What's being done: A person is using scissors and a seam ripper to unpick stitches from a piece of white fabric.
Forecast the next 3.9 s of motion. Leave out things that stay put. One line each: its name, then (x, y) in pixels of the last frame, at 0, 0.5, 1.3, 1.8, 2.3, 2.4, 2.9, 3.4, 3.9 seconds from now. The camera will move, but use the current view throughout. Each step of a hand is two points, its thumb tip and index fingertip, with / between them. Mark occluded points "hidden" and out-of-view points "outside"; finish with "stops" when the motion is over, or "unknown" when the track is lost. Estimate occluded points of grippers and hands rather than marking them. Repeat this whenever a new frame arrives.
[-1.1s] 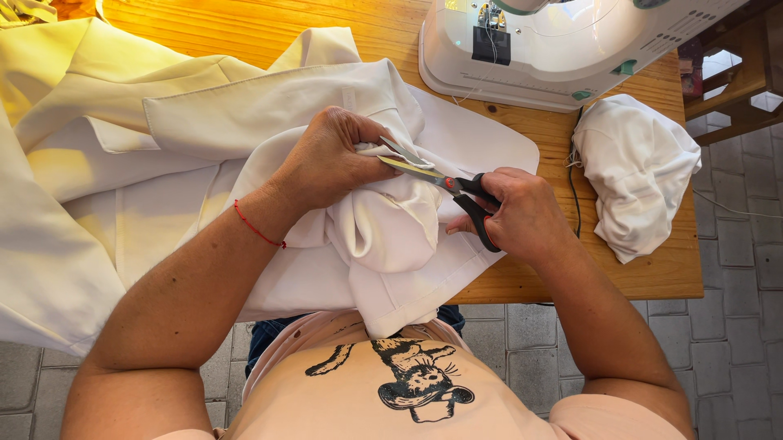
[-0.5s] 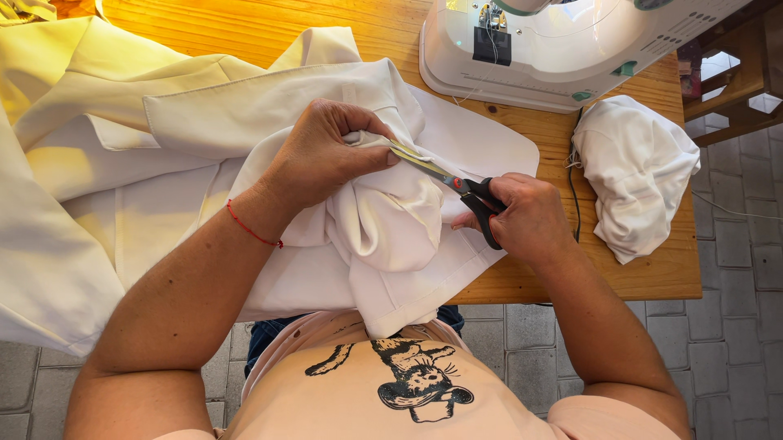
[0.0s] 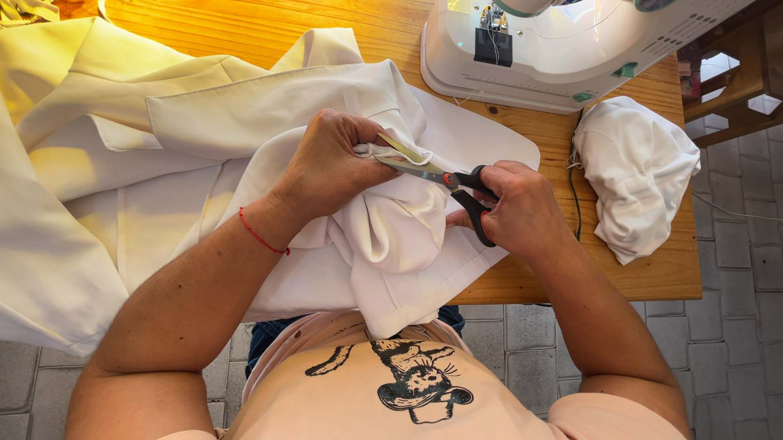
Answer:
black-handled scissors: (449, 180) (455, 180) (452, 179) (454, 180) (493, 169) (489, 152) (442, 157) (420, 169) (438, 151)
left hand: (407, 169)/(408, 161) (396, 164)/(401, 150) (395, 173)/(400, 162) (396, 172)/(401, 161) (400, 170)/(401, 156) (400, 163)/(399, 147) (363, 142)/(366, 135) (371, 143)/(376, 139) (386, 152)/(387, 140)
right hand: (445, 213)/(478, 199) (454, 206)/(486, 200) (451, 207)/(482, 196) (452, 205)/(486, 198) (457, 196)/(480, 184) (464, 191)/(482, 168) (463, 187)/(469, 147) (428, 163)/(433, 156) (387, 171)/(397, 159)

